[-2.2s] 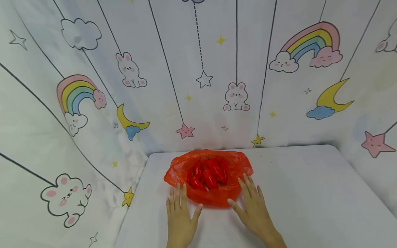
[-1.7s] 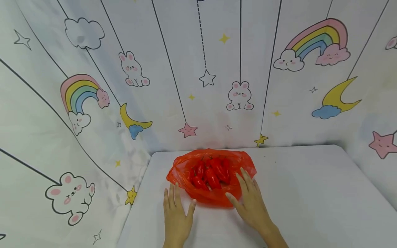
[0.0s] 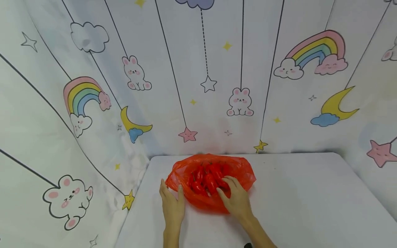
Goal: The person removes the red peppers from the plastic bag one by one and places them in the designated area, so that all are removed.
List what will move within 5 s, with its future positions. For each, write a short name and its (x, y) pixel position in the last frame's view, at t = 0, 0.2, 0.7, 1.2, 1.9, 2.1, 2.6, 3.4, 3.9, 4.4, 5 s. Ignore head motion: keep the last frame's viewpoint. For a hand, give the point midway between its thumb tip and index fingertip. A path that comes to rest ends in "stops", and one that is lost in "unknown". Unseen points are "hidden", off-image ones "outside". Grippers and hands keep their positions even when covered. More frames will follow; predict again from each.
red pepper: (211, 183) (211, 183) (211, 183) (211, 185) (212, 185) (212, 185) (215, 183) (218, 177) (224, 175) (233, 173) (246, 169)
right hand: (221, 186) (220, 187) (216, 191) (216, 195) (217, 196) (217, 195) (219, 192) (222, 187) (228, 184) (237, 183) (250, 180)

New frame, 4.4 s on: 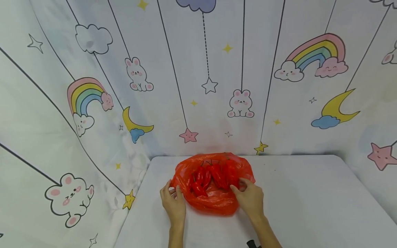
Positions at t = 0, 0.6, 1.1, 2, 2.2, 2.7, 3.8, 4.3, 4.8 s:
red pepper: (233, 174) (247, 170) (257, 172) (276, 176) (280, 178) (285, 181) (280, 184) stops
right hand: (237, 184) (250, 181) (261, 183) (280, 188) (284, 189) (289, 193) (289, 194) (291, 189) (279, 178)

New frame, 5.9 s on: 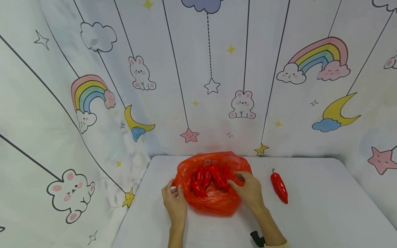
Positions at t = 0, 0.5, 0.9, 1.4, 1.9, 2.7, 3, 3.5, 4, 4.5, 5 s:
red pepper: (218, 176) (218, 176) (218, 176) (219, 177) (216, 178) (217, 178) (218, 178) (221, 175) (225, 173) (231, 172) (240, 171)
right hand: (234, 179) (227, 184) (225, 185) (224, 185) (224, 187) (225, 188) (226, 188) (230, 186) (233, 184) (239, 184) (248, 183)

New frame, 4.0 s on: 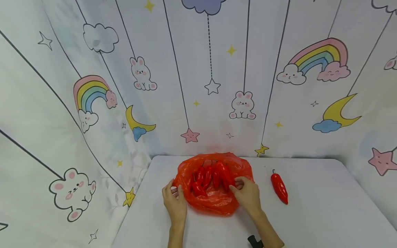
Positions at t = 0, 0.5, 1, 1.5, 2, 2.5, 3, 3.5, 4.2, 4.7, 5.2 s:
red pepper: (225, 174) (231, 172) (240, 171) (249, 171) (264, 175) (270, 179) (274, 183) (274, 187) stops
right hand: (233, 185) (239, 184) (248, 183) (258, 184) (271, 188) (277, 192) (281, 197) (283, 201) (285, 203) (286, 199) (272, 187)

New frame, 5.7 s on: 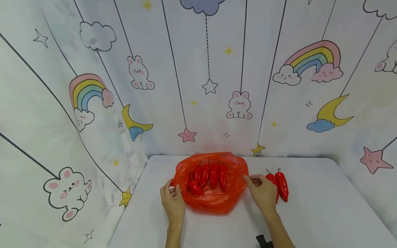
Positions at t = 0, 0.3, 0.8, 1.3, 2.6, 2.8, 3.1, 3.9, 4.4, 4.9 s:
red pepper: (196, 188) (196, 188) (196, 188) (196, 188) (196, 191) (197, 193) (198, 191) (202, 184) (207, 181) (211, 177)
right hand: (249, 179) (231, 182) (213, 188) (208, 191) (203, 203) (203, 204) (204, 202) (209, 198) (212, 195) (215, 190)

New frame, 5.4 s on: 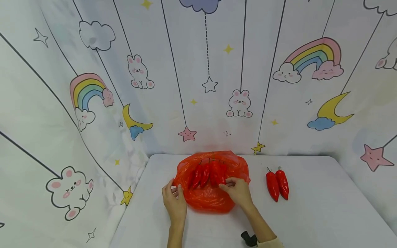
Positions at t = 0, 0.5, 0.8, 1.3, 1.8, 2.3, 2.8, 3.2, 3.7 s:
red pepper: (218, 172) (226, 170) (230, 169) (237, 169) (245, 171) (253, 175) (259, 179) (263, 183) (264, 185)
right hand: (223, 185) (231, 183) (235, 182) (242, 182) (249, 183) (257, 187) (264, 191) (267, 194) (269, 198)

